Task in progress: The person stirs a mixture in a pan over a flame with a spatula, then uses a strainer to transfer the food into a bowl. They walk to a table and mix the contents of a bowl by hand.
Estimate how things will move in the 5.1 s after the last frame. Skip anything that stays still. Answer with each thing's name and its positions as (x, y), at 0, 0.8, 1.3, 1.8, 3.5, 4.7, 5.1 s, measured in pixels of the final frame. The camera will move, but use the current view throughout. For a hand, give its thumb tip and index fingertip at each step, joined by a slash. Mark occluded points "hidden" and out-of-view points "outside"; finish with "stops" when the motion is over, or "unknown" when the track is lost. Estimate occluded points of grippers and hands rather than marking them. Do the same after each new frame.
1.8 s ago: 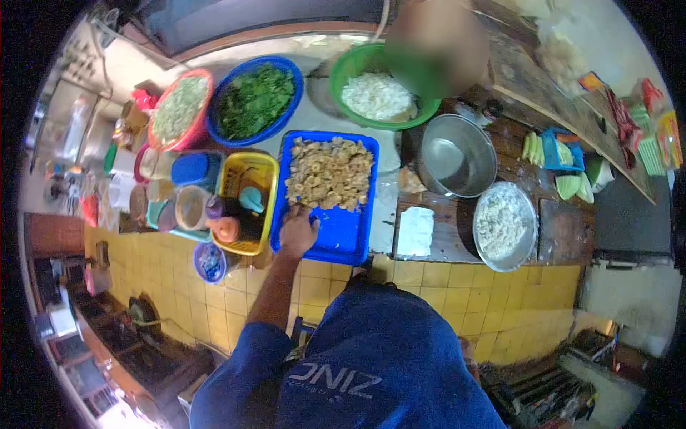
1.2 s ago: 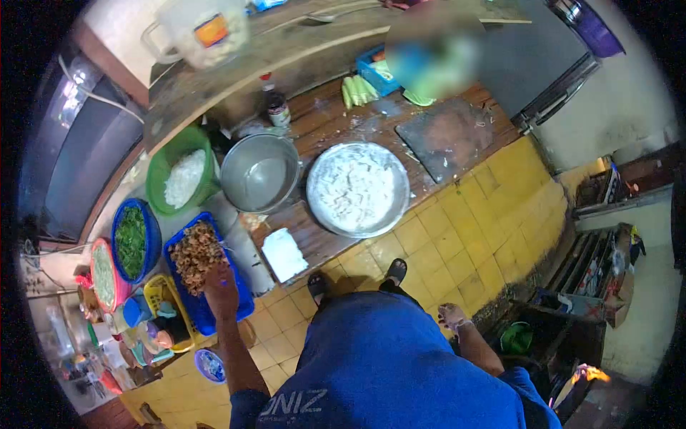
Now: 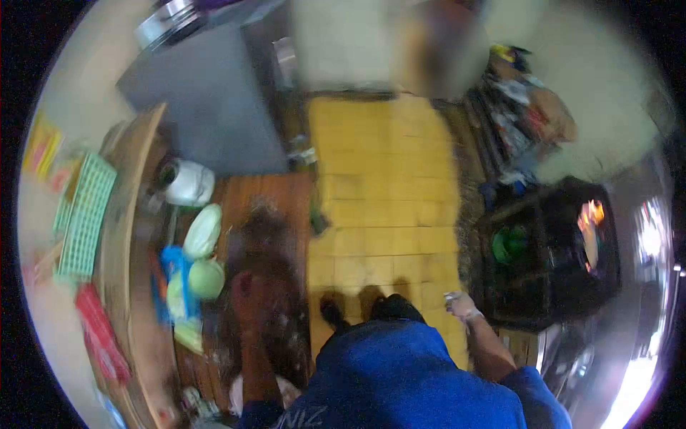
long metal spatula: hidden (559, 356) (559, 356) (559, 356) (612, 298) (606, 261) (610, 257)
left hand: (257, 277)/(252, 273) (436, 182)/(433, 181) (402, 206)/(398, 208) (445, 229)/(443, 227) (440, 224)/(437, 224) (456, 238)/(453, 240) (443, 242)/(439, 243)
right hand: (446, 300)/(443, 298) (475, 321)/(474, 324) (418, 357)/(414, 359) (495, 376)/(494, 375) (603, 306)/(607, 305) (602, 282)/(605, 281) (602, 274)/(605, 274)

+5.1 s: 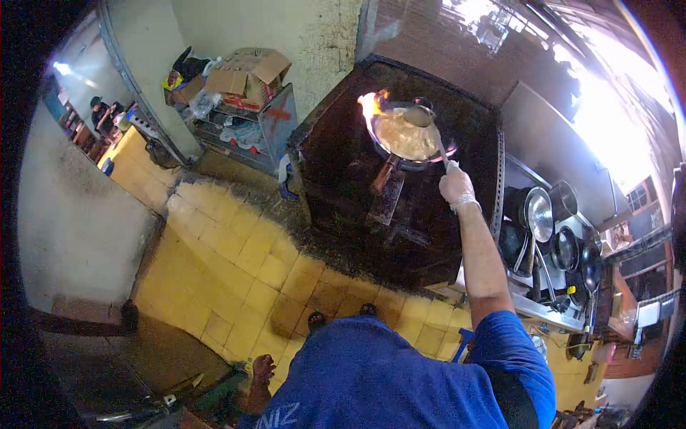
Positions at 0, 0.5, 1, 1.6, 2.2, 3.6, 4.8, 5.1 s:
right hand: (447, 175)/(451, 165) (446, 170)/(448, 162) (449, 176)/(452, 170) (447, 180)/(450, 171) (441, 158)/(443, 154) (447, 179)/(449, 173) (446, 167)/(447, 162) (440, 162)/(442, 156)

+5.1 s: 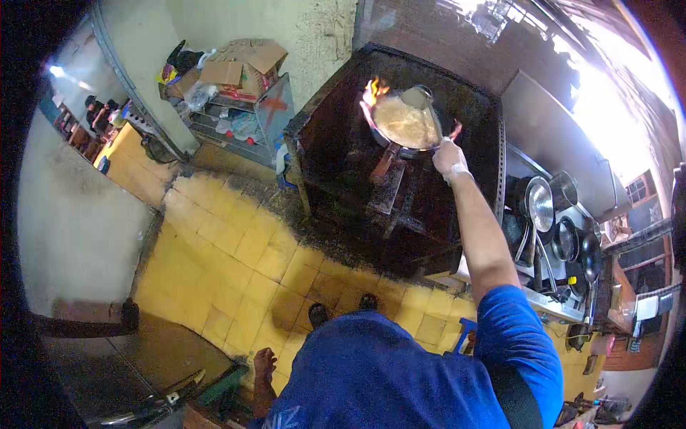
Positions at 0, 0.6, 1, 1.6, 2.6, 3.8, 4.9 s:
long metal spatula: (434, 117) (438, 139) (436, 147) (440, 139) (432, 121) (439, 121) (427, 125)
right hand: (442, 150)/(444, 144) (457, 180)/(458, 169) (459, 183)/(460, 171) (459, 175)/(461, 166) (446, 152)/(447, 147) (452, 146)/(452, 146) (440, 156)/(443, 152)

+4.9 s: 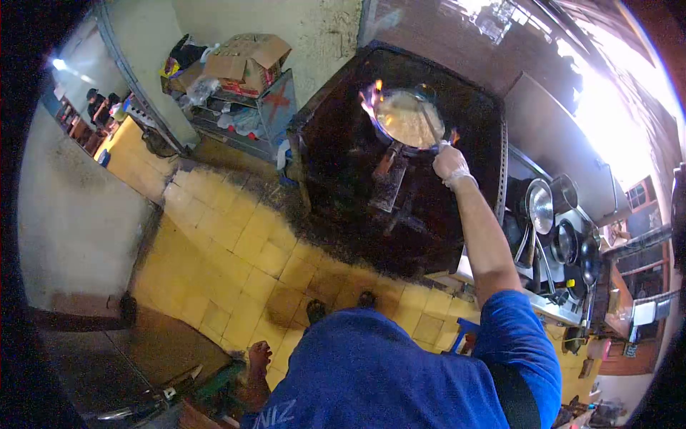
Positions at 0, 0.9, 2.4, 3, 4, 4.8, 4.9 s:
long metal spatula: (430, 124) (430, 136) (445, 140) (440, 133) (436, 139) (448, 142) (443, 139)
right hand: (442, 155)/(445, 151) (448, 174)/(450, 162) (458, 172)/(459, 165) (456, 166)/(457, 157) (455, 175)/(457, 163) (464, 176)/(466, 168) (458, 174)/(460, 168)

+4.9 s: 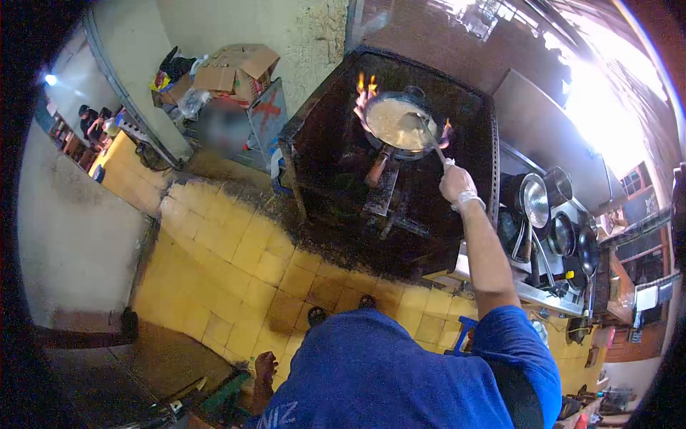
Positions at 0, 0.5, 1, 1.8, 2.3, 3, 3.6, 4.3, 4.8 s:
long metal spatula: (433, 140) (430, 146) (428, 131) (431, 123) (422, 127) (419, 133) (432, 128) (412, 125) (434, 119)
left hand: (271, 351)/(272, 351) (272, 354)/(273, 354) (269, 352)/(271, 352) (275, 361)/(275, 360) (265, 344)/(266, 345) (268, 354)/(269, 354) (252, 352)/(253, 352) (267, 356)/(268, 357) (267, 350)/(267, 350)
right hand: (450, 174)/(451, 168) (449, 180)/(450, 173) (443, 164)/(442, 155) (445, 156)/(446, 151) (435, 155)/(435, 150) (436, 168)/(438, 163) (442, 161)/(442, 156) (426, 163)/(428, 158) (445, 152)/(444, 146)

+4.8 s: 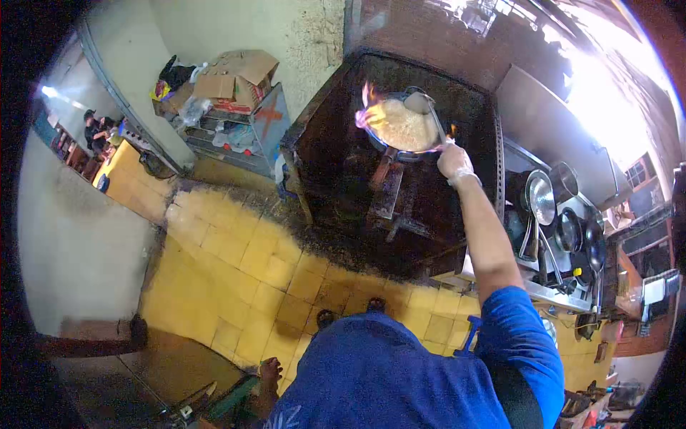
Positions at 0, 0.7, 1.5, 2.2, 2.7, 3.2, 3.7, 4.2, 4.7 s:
long metal spatula: (436, 120) (426, 122) (411, 121) (433, 140) (419, 135) (413, 128) (428, 142) (445, 111) (428, 132)
left hand: (276, 355)/(276, 355) (277, 360)/(277, 359) (275, 356)/(276, 356) (274, 348)/(276, 348) (273, 354)/(274, 355) (268, 354)/(270, 353) (273, 353)/(272, 354) (276, 349)/(277, 350) (286, 364)/(287, 364)
right hand: (448, 153)/(447, 147) (439, 153)/(440, 150) (424, 157)/(426, 154) (451, 177)/(450, 168) (443, 173)/(444, 172) (429, 159)/(432, 156) (446, 179)/(447, 175) (455, 137)/(453, 135) (442, 145)/(444, 152)

